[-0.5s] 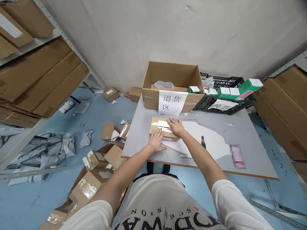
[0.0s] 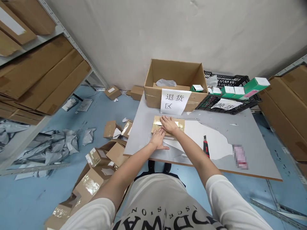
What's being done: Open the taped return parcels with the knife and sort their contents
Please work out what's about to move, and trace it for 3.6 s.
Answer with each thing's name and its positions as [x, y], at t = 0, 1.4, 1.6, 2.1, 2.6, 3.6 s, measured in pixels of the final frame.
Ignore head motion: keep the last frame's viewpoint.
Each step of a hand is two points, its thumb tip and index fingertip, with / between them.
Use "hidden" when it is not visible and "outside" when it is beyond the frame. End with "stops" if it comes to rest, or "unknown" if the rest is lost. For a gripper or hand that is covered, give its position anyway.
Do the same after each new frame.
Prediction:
left hand: [169, 150]/[166, 131] [163, 140]/[164, 122] [153, 135]/[159, 115] [152, 132]/[159, 115] [152, 130]/[159, 115] [155, 125]/[156, 122]
right hand: [162, 126]/[160, 119] [177, 118]/[176, 117] [175, 124]/[175, 119] [179, 135]/[178, 131] [179, 151]/[174, 143] [180, 130]/[180, 127]

